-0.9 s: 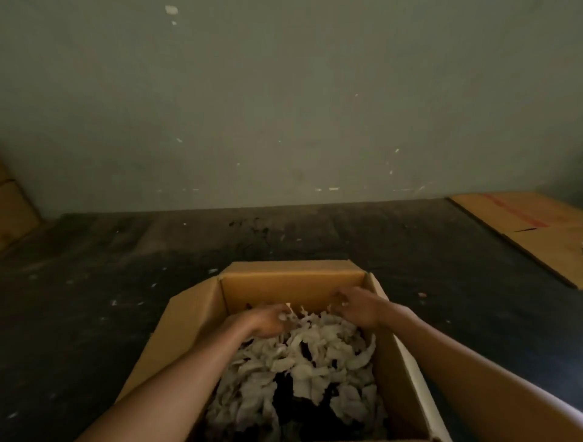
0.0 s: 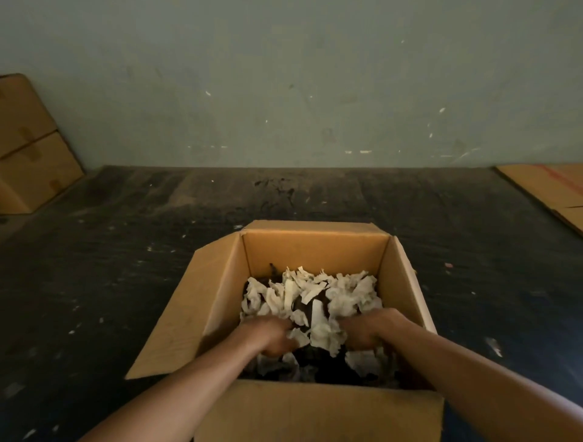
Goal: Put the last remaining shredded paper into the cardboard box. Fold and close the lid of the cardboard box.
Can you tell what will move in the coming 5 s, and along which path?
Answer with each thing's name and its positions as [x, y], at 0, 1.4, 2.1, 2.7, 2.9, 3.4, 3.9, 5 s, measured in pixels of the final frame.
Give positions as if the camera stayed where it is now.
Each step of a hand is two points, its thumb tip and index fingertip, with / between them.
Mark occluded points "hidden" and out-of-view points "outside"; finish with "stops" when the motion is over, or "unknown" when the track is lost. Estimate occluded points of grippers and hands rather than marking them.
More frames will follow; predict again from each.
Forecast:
brown cardboard box: [310, 333] [313, 366] [308, 387] [305, 375] [309, 389] [323, 437] [326, 439] [320, 358]
white shredded paper: [312, 319] [297, 334] [297, 334] [297, 334] [297, 334] [297, 334] [297, 334] hidden
left hand: [297, 339]/[288, 323] [235, 313]/[225, 261] [225, 285]/[221, 265] [187, 306]/[186, 323] [171, 302]/[139, 298] [300, 345]/[294, 327] [265, 364]/[287, 342] [262, 291]/[232, 268]
right hand: [349, 336]/[340, 320] [433, 361]/[424, 373] [400, 288]/[392, 282] [368, 307]/[383, 280] [370, 310]/[383, 283] [393, 348]/[379, 322] [433, 433]/[415, 368] [382, 277]/[401, 257]

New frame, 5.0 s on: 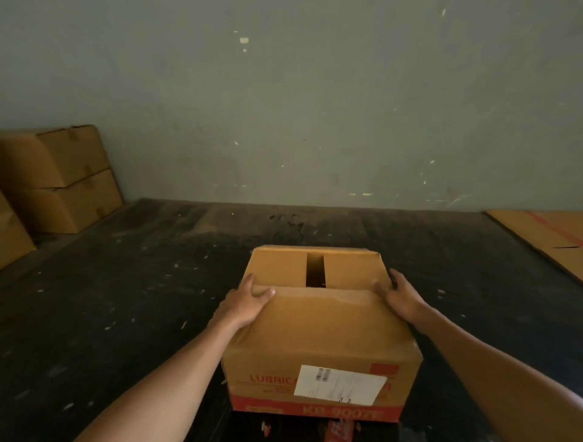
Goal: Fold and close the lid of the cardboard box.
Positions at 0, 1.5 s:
right hand: [372, 280]/[389, 268] [348, 303]/[363, 279]

